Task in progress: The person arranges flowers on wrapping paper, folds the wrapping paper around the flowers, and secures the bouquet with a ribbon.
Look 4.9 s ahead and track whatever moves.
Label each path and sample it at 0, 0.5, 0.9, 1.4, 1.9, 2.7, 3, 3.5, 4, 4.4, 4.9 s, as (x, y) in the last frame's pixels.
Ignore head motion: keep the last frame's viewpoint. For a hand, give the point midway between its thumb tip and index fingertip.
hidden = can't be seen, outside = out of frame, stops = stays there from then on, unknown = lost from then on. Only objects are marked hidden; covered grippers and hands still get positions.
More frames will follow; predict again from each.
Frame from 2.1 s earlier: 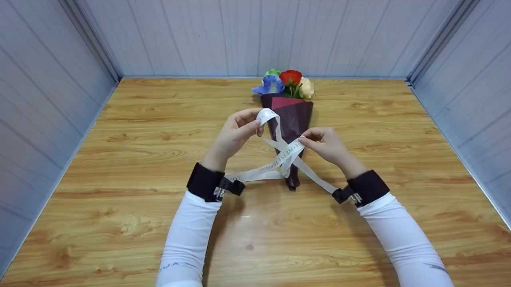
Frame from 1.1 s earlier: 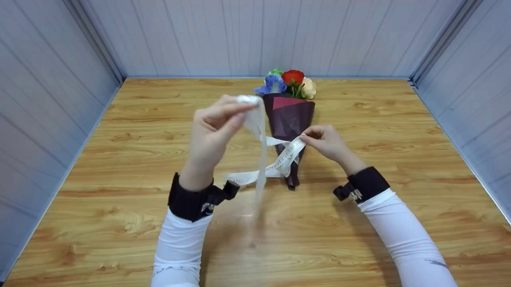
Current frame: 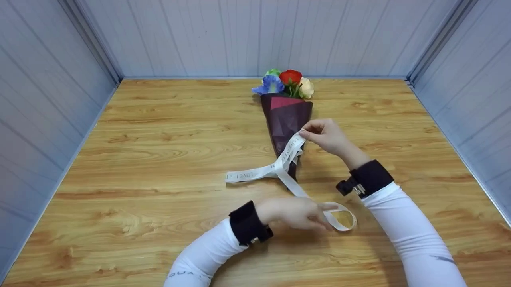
white printed ribbon: (283, 167) (283, 167) (285, 166) (285, 164) (283, 163) (287, 161) (287, 159) (288, 158) (290, 154) (291, 154) (293, 151)
left hand: (324, 225) (290, 133) (294, 135) (290, 134) stops
right hand: (297, 133) (293, 135) (292, 134) (297, 130) (285, 172) (293, 166) (296, 155) (294, 153) (295, 144) (297, 143) (301, 141)

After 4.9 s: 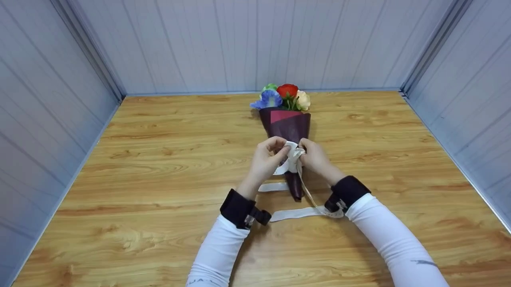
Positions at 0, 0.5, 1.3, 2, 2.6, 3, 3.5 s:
left hand: (287, 146) (285, 145) (273, 138) (262, 136) (255, 136) (249, 139) (245, 143)
right hand: (299, 153) (299, 154) (301, 150) (307, 145) (315, 152) (319, 149) (320, 145)

